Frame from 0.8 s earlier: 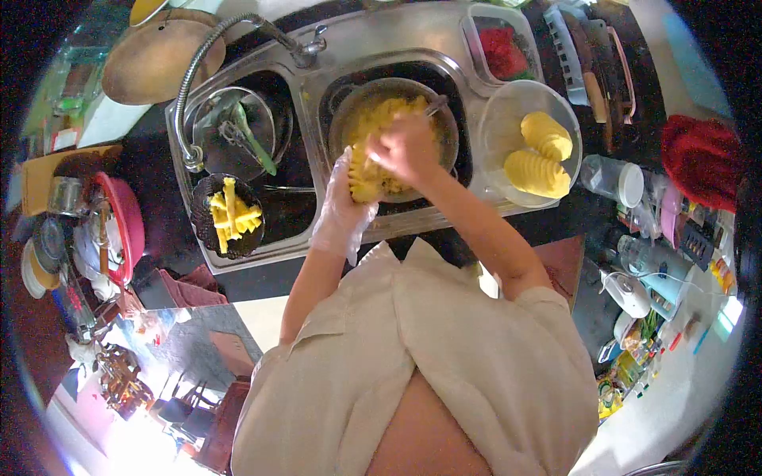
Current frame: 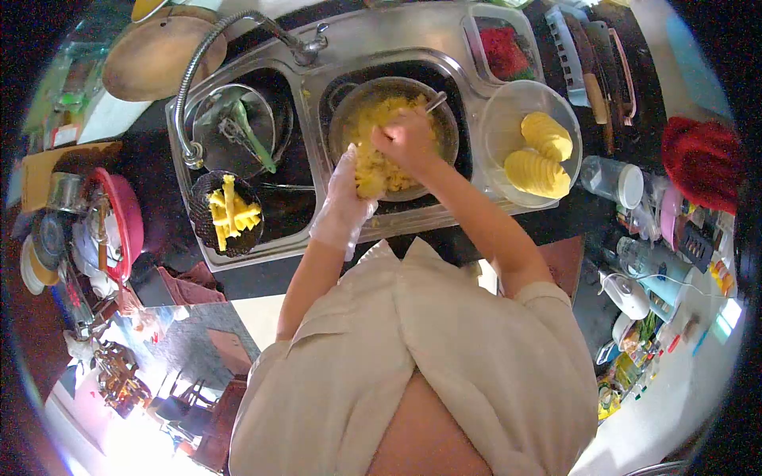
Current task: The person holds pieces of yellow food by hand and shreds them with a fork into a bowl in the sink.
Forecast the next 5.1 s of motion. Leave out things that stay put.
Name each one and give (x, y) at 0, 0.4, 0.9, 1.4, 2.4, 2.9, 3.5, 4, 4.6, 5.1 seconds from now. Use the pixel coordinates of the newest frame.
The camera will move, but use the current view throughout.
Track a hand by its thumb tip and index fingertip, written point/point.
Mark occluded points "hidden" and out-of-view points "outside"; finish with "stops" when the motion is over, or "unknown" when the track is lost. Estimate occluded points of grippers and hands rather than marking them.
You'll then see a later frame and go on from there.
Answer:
peeled pineapple piece: (370, 174) (366, 172) (362, 171) (376, 161) (382, 163) (383, 161) (385, 162) (373, 157) (369, 163) (363, 164)
metal fork: (414, 120) (422, 118) (431, 109) (415, 162) hidden hidden hidden (414, 169) (402, 176) (393, 166)
left hand: (351, 148)/(369, 147) (345, 149)/(364, 147) (341, 149)/(360, 150) (357, 142)/(381, 139) (365, 133)/(382, 141) (367, 135)/(383, 147) (375, 141)/(374, 151) (354, 129)/(372, 135) (362, 143)/(377, 141) (379, 187)/(370, 162)
right hand: (373, 131)/(390, 139) (379, 131)/(395, 137) (393, 107)/(408, 120) (412, 157)/(414, 160) (409, 170)/(408, 162) (404, 169)/(404, 160) (403, 157)/(402, 149) (409, 167)/(412, 168) (390, 174)/(395, 173) (380, 159)/(379, 150)

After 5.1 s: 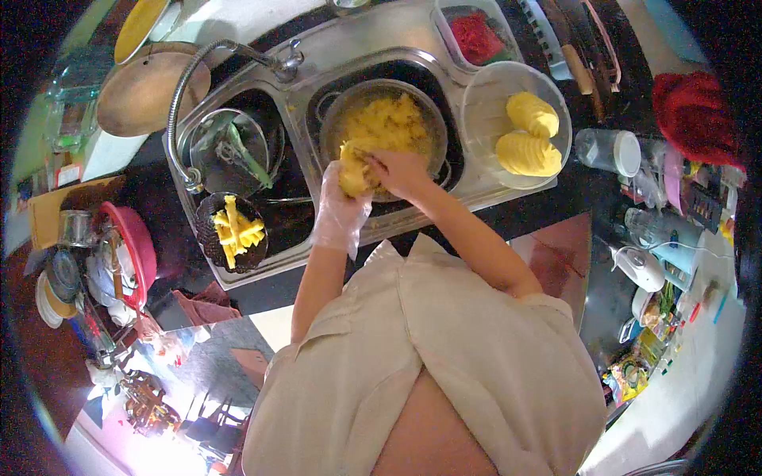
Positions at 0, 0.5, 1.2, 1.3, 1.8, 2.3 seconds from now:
peeled pineapple piece: (354, 169) (347, 167) (369, 155) (369, 158) (367, 163) (366, 166)
metal fork: (383, 167) (416, 143) (402, 165) (395, 174) stops
left hand: (372, 189)/(361, 166) (331, 159)/(348, 152) (355, 147)/(369, 144) (355, 145)/(370, 142) (360, 153)/(375, 141) (356, 162)/(369, 152)
right hand: (369, 162)/(368, 153) (407, 140)/(408, 136) (393, 170)/(392, 164) (387, 176)/(390, 172) (377, 175)/(382, 169) (380, 174)/(387, 171)

